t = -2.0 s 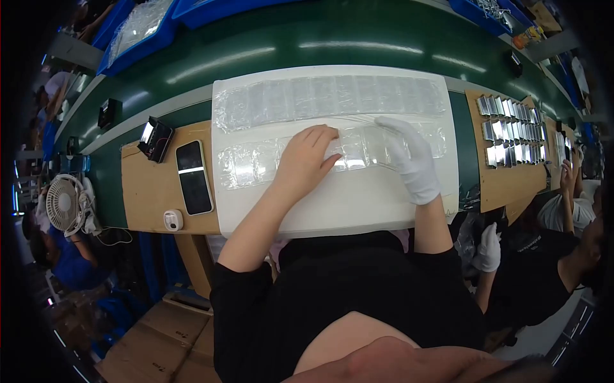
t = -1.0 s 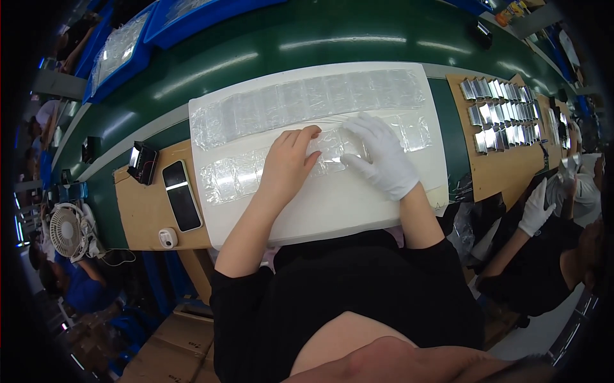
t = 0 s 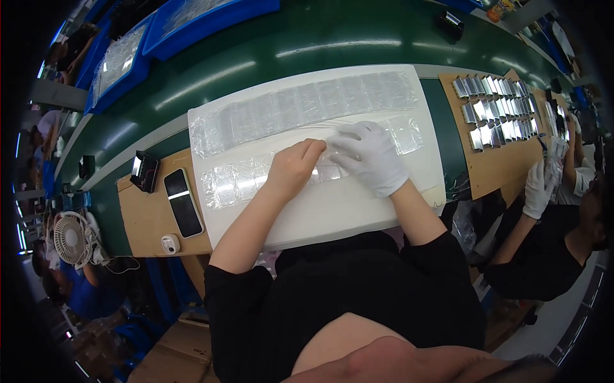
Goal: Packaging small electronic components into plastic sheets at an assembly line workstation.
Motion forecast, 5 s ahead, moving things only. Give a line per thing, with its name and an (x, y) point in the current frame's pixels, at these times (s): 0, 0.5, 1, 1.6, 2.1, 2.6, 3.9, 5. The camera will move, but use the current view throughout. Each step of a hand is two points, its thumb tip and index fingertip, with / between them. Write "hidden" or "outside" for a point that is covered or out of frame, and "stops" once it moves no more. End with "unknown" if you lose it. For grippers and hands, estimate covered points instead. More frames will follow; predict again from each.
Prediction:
long clear plastic sheet of transparent plates: (321, 161) (318, 175) (318, 184) (338, 178) (347, 171) (333, 176) (309, 187) (311, 167)
left hand: (318, 155)/(321, 147) (317, 157)/(316, 151) (310, 166)/(304, 157) (381, 145)/(378, 136) (388, 129)/(380, 126) (278, 193)/(273, 180) (252, 186)/(246, 176) (208, 204)/(198, 200)
right hand: (340, 152)/(337, 132) (337, 151)/(332, 140) (373, 141)/(374, 142) (372, 186)/(376, 192) (378, 168)/(381, 175) (332, 171)/(332, 157) (356, 154)/(360, 146) (416, 151)/(415, 145)

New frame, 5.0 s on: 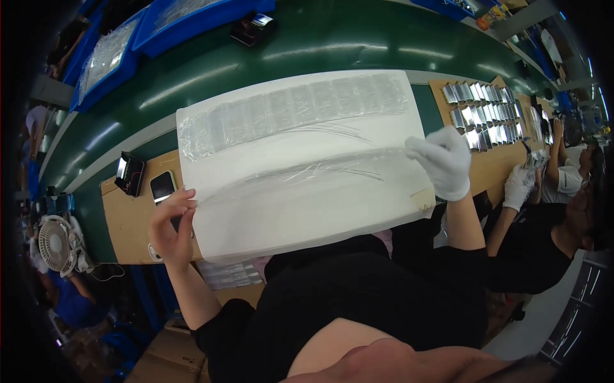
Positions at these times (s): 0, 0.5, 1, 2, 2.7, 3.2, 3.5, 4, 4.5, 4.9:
long clear plastic sheet of transparent plates: (307, 169) (326, 179) (326, 179) (320, 178) (319, 180) (324, 177) (330, 179) (332, 180) (334, 185) (325, 184)
black housing with reflector and red wires: (252, 30) (252, 30) (252, 30) (252, 30) (178, 85) (196, 142) stops
left hand: (198, 208)/(189, 204) (272, 223)/(272, 214) (274, 215)/(276, 211) (213, 121)/(210, 100) (174, 94)/(175, 85) (304, 195)/(319, 182) (312, 192)/(321, 177) (339, 200)/(346, 179) (368, 217)/(378, 181) (373, 214)/(382, 176)
right hand: (408, 155)/(408, 149) (374, 195)/(367, 187) (350, 201)/(351, 187) (314, 206)/(309, 199) (320, 206)/(315, 199) (331, 204)/(321, 194) (343, 217)/(331, 207) (357, 214)/(351, 201) (390, 201)/(387, 189) (407, 200)/(403, 190)

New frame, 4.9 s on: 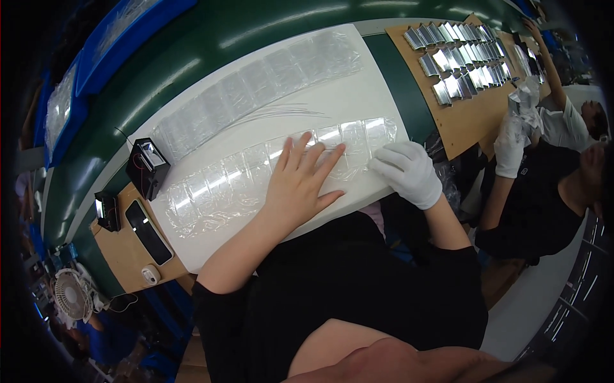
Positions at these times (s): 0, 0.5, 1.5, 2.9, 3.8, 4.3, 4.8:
long clear plastic sheet of transparent plates: (285, 172) (281, 173) (276, 176) (273, 176) (275, 174) (271, 183) (263, 176)
left hand: (345, 194)/(347, 150) (352, 188)/(356, 150) (358, 158)/(364, 139) (348, 177)/(356, 159) (290, 196)/(287, 188) (271, 199)/(264, 192) (228, 217)/(220, 211)
right hand: (382, 171)/(374, 162) (386, 161)/(382, 152) (391, 161)/(388, 152) (386, 168)/(386, 166) (374, 131)/(368, 126) (354, 159)/(352, 151) (341, 163)/(332, 151)

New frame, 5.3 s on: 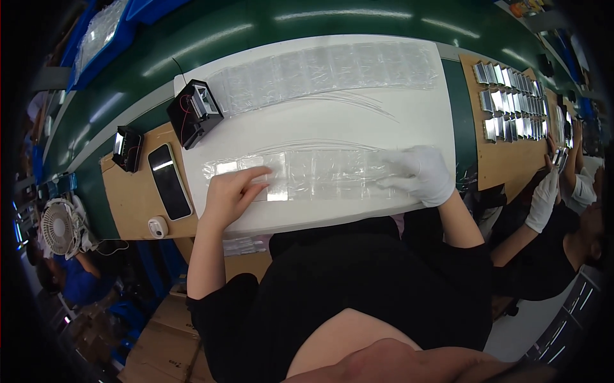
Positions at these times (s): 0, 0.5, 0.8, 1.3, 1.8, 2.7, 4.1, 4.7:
long clear plastic sheet of transparent plates: (312, 174) (315, 161) (317, 159) (322, 171) (321, 165) (306, 163) (314, 157) (309, 153)
left hand: (261, 185)/(261, 175) (261, 195)/(258, 177) (237, 194)/(235, 184) (238, 192)/(235, 178) (246, 177)/(242, 167) (222, 136)/(226, 130) (267, 138)/(266, 132) (307, 144)/(315, 127)
right hand: (392, 171)/(386, 156) (402, 153)/(399, 133) (367, 168)/(367, 142) (339, 174)/(336, 160) (341, 152)/(338, 136) (280, 246)/(253, 222) (300, 230)/(278, 209) (311, 205)/(289, 190)

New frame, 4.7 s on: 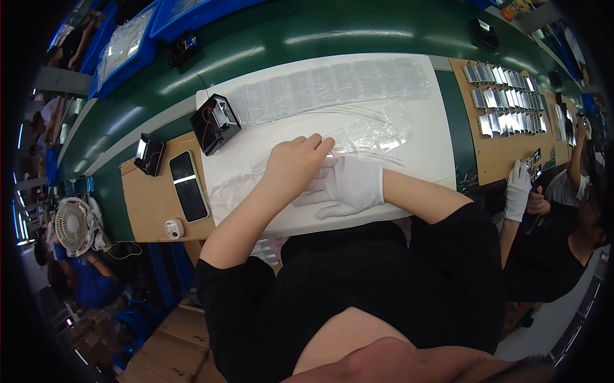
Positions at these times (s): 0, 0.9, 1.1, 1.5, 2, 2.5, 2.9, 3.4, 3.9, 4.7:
long clear plastic sheet of transparent plates: (317, 161) (300, 165) (303, 154) (312, 166) (304, 161) (307, 166) (307, 159) (320, 156) (327, 158) (353, 160)
black housing with reflector and red wires: (183, 50) (183, 50) (183, 50) (183, 50) (183, 50) (140, 83) (154, 82) (179, 138) stops
left hand: (315, 153)/(322, 137) (340, 147)/(332, 137) (329, 122)/(320, 117) (354, 123)/(346, 116) (284, 89)/(283, 89) (152, 89)/(137, 83) (152, 86)/(149, 86) (222, 197)/(205, 180) (245, 194)/(241, 183) (251, 185)/(251, 179)
right hand: (319, 208)/(300, 196) (329, 204)/(310, 195) (330, 206)/(308, 196) (339, 189)/(334, 182) (365, 142)/(366, 148) (423, 134)/(413, 142) (421, 145)/(419, 131) (415, 123)/(417, 120) (398, 132)/(394, 129) (438, 110)/(435, 101)

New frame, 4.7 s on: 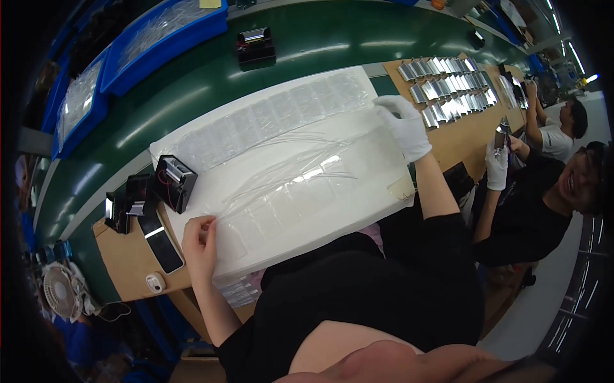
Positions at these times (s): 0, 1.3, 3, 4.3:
small transparent plate: hidden (407, 127) (385, 135) (439, 120)
left hand: (217, 226)/(215, 220) (219, 193)/(215, 171) (293, 96)/(292, 87) (208, 179)/(196, 165)
right hand: (378, 117)/(374, 108) (412, 125)/(406, 125) (381, 138)/(379, 132) (434, 126)/(433, 120)

